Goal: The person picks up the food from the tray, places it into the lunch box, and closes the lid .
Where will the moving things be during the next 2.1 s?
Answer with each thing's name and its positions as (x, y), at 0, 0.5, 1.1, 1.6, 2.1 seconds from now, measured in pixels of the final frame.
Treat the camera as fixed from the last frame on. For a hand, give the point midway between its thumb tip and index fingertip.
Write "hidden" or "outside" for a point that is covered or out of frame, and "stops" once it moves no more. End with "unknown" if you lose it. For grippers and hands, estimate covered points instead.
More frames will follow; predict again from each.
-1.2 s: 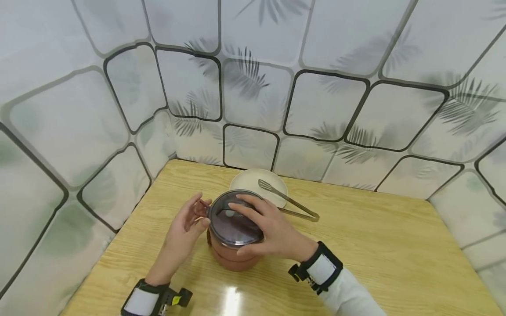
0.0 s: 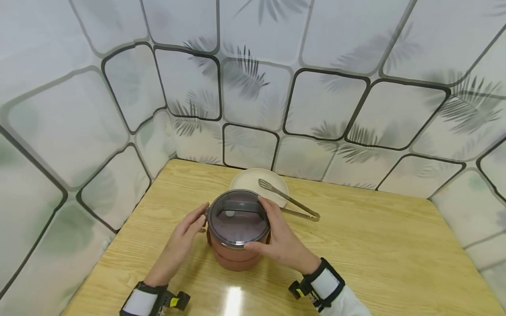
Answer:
left hand: (207, 209) (215, 195) (215, 193) (215, 193) (216, 202)

